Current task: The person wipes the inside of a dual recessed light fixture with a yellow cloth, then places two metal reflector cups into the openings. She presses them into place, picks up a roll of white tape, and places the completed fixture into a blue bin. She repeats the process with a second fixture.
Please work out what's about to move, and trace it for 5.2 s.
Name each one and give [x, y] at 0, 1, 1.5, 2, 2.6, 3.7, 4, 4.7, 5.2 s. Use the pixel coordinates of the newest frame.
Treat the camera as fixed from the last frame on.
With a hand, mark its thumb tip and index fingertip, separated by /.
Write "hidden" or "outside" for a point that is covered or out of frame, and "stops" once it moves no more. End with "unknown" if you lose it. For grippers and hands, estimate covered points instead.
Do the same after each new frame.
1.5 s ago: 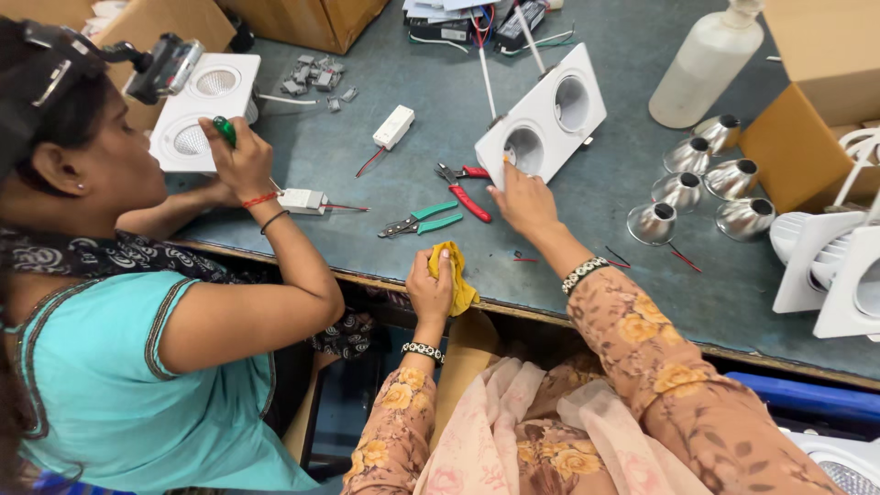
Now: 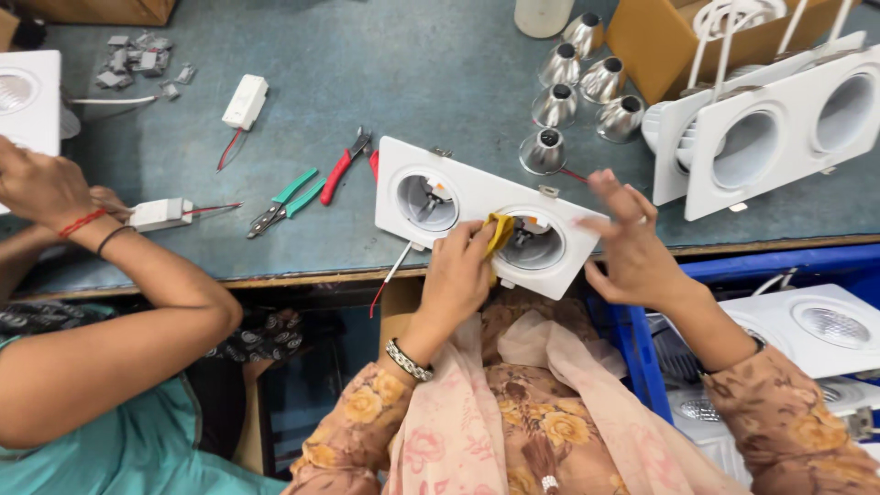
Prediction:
white dual recessed light fixture: [484, 217] [462, 194] [459, 196] [457, 193] [456, 195] [456, 194] [456, 193] [453, 195] [448, 195]
yellow cloth: [498, 237] [508, 224] [506, 221] [501, 221] [500, 221] [510, 225] [488, 228] [389, 189] [416, 172]
left hand: [486, 260]/[492, 227] [519, 259]/[503, 226] [522, 252]/[501, 217] [541, 251]/[509, 217] [516, 258]/[493, 223] [525, 266]/[505, 234] [502, 255]/[479, 237] [395, 199]/[385, 183] [420, 199]/[428, 171]
right hand: [587, 259]/[581, 218] [564, 191]/[538, 181] [563, 193]/[534, 184] [563, 196]/[534, 186] [564, 194]/[534, 183] [564, 189]/[534, 180] [564, 190]/[536, 182] [560, 197]/[534, 186] [555, 201]/[531, 189]

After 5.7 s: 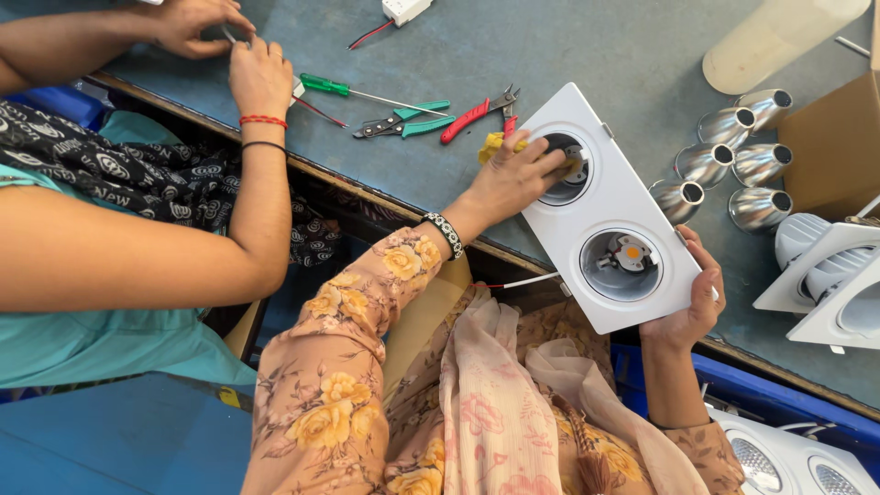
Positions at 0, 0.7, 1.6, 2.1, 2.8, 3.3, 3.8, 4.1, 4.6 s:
white dual recessed light fixture: [598, 209] [597, 213] [596, 211] [591, 210] [597, 208] [596, 215] [608, 217] [613, 218] [647, 232]
yellow cloth: [498, 146] [492, 168] [559, 155] [497, 178] [499, 164] [501, 163] [502, 165] [503, 170] [554, 155]
left hand: [547, 174]/[564, 168] [549, 177]/[568, 170] [546, 180]/[568, 161] [555, 172]/[566, 164] [558, 185]/[570, 184] [559, 189]/[569, 190] [556, 185]/[565, 185] [560, 182]/[564, 177] [533, 164]/[545, 147]

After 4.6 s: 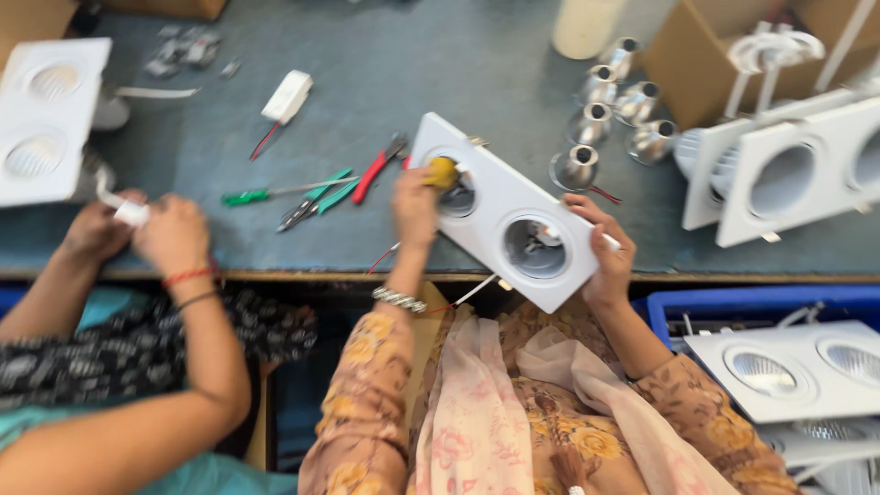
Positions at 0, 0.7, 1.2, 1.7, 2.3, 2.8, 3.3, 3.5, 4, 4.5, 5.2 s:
yellow cloth: [440, 173] [456, 123] stops
metal reflector cup: [575, 166] [575, 166] [575, 166] [559, 187] [630, 130] [590, 225] [534, 282] [524, 296] [502, 274] [515, 254] [546, 254]
left hand: [427, 187]/[430, 169] [579, 137]/[586, 114] [563, 177]/[558, 159] [560, 176]/[573, 167] [610, 144]/[632, 101] [546, 233]/[578, 178] [526, 329]/[504, 250] [530, 343]/[511, 256] [522, 302]/[493, 242] [521, 285]/[512, 226] [538, 285]/[547, 254]
right hand: [595, 228]/[574, 212] [577, 237]/[560, 218] [570, 239]/[556, 217] [569, 237]/[555, 215] [703, 214]/[698, 147] [603, 280]/[629, 178] [516, 314]/[551, 251] [523, 319]/[539, 261] [554, 268]/[579, 228] [574, 255]/[560, 256] [596, 271]/[570, 269]

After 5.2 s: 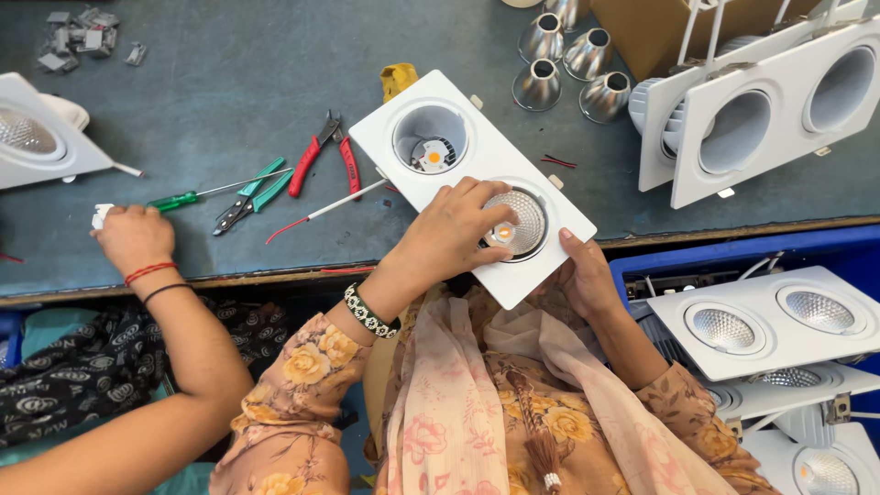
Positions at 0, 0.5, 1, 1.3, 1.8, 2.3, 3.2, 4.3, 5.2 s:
left hand: [506, 257]/[512, 223] [511, 260]/[514, 224] [506, 256]/[503, 226] [506, 257]/[505, 226] [502, 258]/[505, 228] [499, 254]/[503, 232] [502, 227]/[496, 206] [508, 203]/[502, 168] [547, 98]/[545, 72]
right hand: [567, 233]/[542, 232] [563, 234]/[543, 228] [560, 232]/[540, 234] [564, 233]/[556, 218] [534, 268]/[530, 244] [542, 262]/[534, 242] [524, 298]/[530, 239] [517, 266]/[521, 251] [518, 269]/[530, 238]

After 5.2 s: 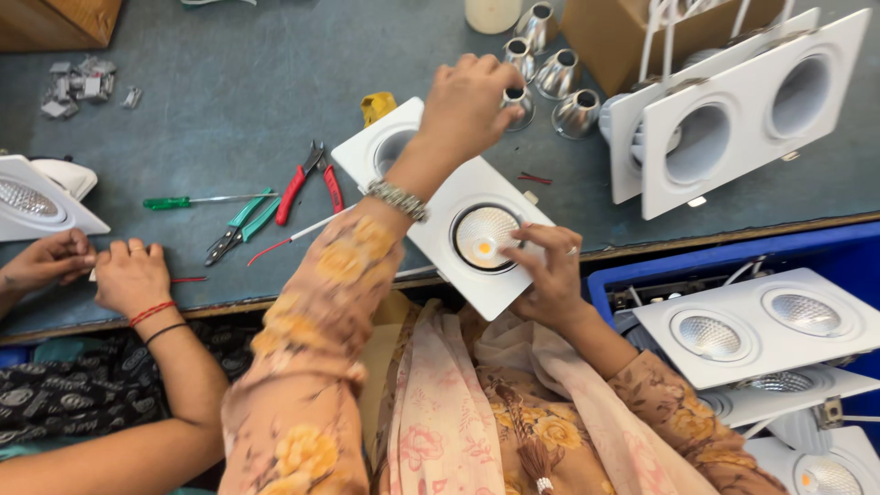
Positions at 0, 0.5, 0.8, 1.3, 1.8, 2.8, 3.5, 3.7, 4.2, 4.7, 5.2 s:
white dual recessed light fixture: [444, 203] [437, 208] [440, 203] [409, 216] [429, 198] [419, 200] [418, 199] [416, 197] [433, 198] stops
metal reflector cup: [516, 107] [510, 101] [499, 93] [420, 148] [397, 150] [385, 158] [384, 157] [382, 156] [398, 158] stops
left hand: [515, 117]/[512, 93] [512, 97]/[506, 87] [463, 77]/[471, 98] [377, 136]/[406, 146] [329, 180]/[331, 168] [351, 182]/[350, 169] [351, 176]/[349, 164] [352, 169]/[348, 159] [379, 143]/[363, 117] [384, 148]/[369, 136] [385, 151]/[370, 141]
right hand: [496, 280]/[503, 250] [491, 314]/[499, 260] [498, 271]/[528, 209] [420, 200]/[424, 110] [404, 179]/[389, 151] [406, 187]/[390, 149] [396, 189]/[391, 155] [396, 189]/[388, 150] [416, 212]/[402, 162] stops

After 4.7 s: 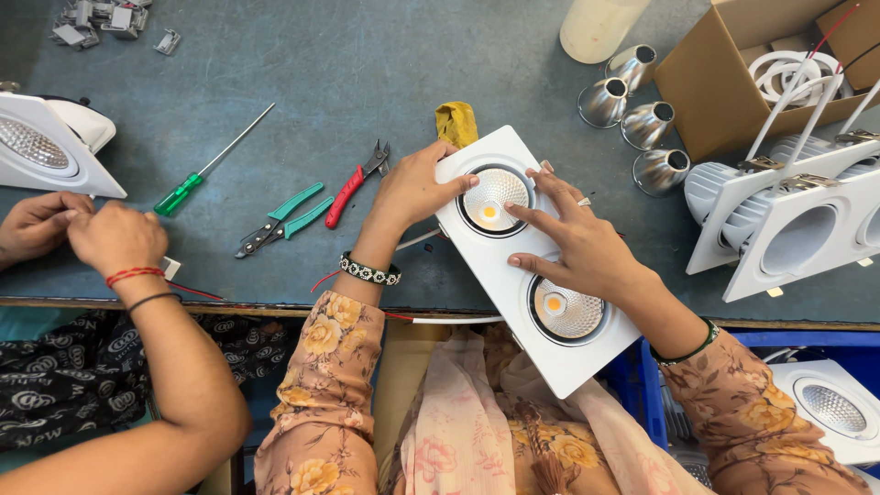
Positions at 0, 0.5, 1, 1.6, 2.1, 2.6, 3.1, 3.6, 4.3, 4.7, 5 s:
left hand: [475, 182]/[456, 162] [475, 185]/[453, 166] [472, 187]/[454, 169] [472, 186]/[458, 170] [472, 191]/[460, 171] [471, 190]/[459, 176] [471, 189]/[461, 179] [480, 199]/[462, 171] stops
right hand: [511, 264]/[505, 211] [513, 266]/[506, 215] [513, 261]/[507, 216] [513, 258]/[511, 215] [514, 259]/[514, 222] [513, 259]/[514, 219] [514, 260]/[513, 220] [516, 259]/[515, 225] stops

